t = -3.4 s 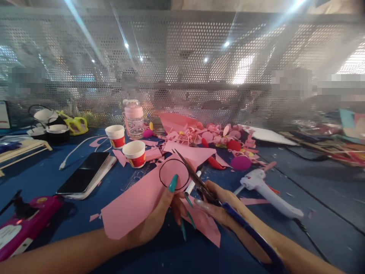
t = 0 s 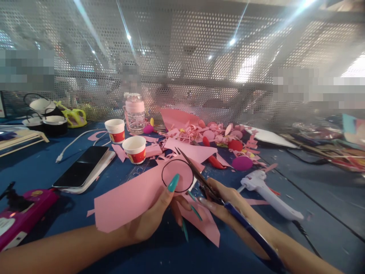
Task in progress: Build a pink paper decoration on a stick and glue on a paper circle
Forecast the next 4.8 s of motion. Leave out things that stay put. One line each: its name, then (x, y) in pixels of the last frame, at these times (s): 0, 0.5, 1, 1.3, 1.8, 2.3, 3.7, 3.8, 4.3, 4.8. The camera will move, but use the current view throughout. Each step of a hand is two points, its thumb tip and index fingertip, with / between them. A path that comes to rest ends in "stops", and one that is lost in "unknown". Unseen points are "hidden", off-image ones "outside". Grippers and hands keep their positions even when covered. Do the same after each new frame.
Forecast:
pink paper strip with a black circle: (144, 193) (145, 194) (144, 193) (144, 193) (146, 191) (143, 191) (143, 188) (143, 188) (145, 183) (142, 184)
left hand: (173, 179)/(186, 220) (175, 181)/(187, 215) (176, 178)/(187, 220) (175, 178)/(181, 225) (175, 180)/(179, 225) (174, 179)/(182, 222) (173, 179)/(181, 215) (173, 179)/(181, 216) (173, 180)/(184, 217) (173, 176)/(184, 209)
right hand: (202, 198)/(207, 199) (200, 198)/(208, 202) (202, 199)/(207, 200) (203, 198)/(207, 198) (203, 198)/(205, 199) (203, 198)/(206, 199) (201, 197)/(201, 195) (202, 198)/(204, 198) (203, 197)/(204, 196) (201, 200)/(209, 202)

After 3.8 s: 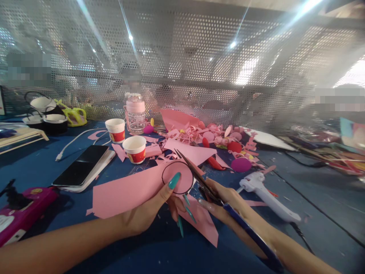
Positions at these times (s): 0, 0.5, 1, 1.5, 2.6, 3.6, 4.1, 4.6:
pink paper strip with a black circle: (143, 187) (145, 182) (142, 183) (143, 185) (141, 187) (141, 184) (143, 178) (140, 185)
left hand: (173, 179)/(180, 216) (172, 180)/(183, 216) (173, 176)/(183, 209) (172, 180)/(185, 214) (171, 181)/(180, 214) (174, 179)/(179, 213) (175, 180)/(179, 213) (175, 179)/(174, 219)
right hand: (201, 198)/(203, 198) (202, 198)/(203, 197) (200, 200)/(208, 202) (200, 201)/(210, 202) (200, 205)/(208, 201) (201, 206)/(210, 203) unknown

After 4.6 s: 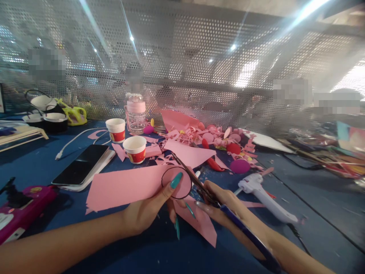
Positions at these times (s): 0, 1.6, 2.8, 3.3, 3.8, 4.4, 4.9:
pink paper strip with a black circle: (140, 185) (142, 176) (140, 173) (156, 170) (146, 167) (146, 165) (146, 163)
left hand: (175, 180)/(174, 219) (174, 181)/(182, 211) (176, 178)/(175, 203) (179, 178)/(182, 189) (181, 177)/(179, 208) (181, 180)/(182, 203) (179, 179)/(180, 204)

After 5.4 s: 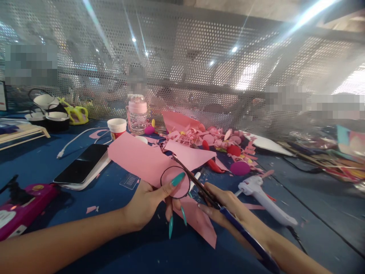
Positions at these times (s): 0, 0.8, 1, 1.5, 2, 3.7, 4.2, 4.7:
pink paper strip with a black circle: (148, 162) (151, 163) (152, 163) (151, 162) (162, 164) (155, 160) (158, 160) (167, 153)
left hand: (180, 180)/(179, 204) (181, 181)/(178, 208) (181, 182)/(177, 211) (181, 182)/(177, 208) (177, 180)/(181, 191) (182, 183)/(169, 209) (182, 182)/(174, 203) (183, 181)/(180, 185)

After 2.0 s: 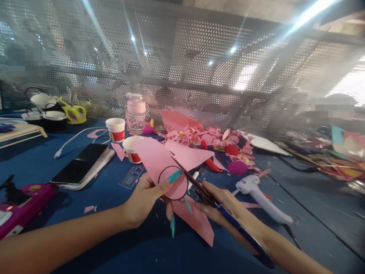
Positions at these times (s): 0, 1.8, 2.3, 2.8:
pink paper strip with a black circle: (160, 164) (153, 159) (156, 160) (165, 152)
left hand: (176, 179)/(179, 190) (180, 182)/(168, 208) (180, 181)/(172, 201) (181, 180)/(178, 184)

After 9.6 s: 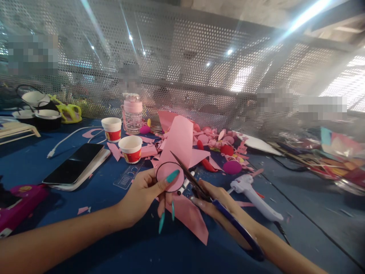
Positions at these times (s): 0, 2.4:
pink paper strip with a black circle: (176, 151) (181, 158)

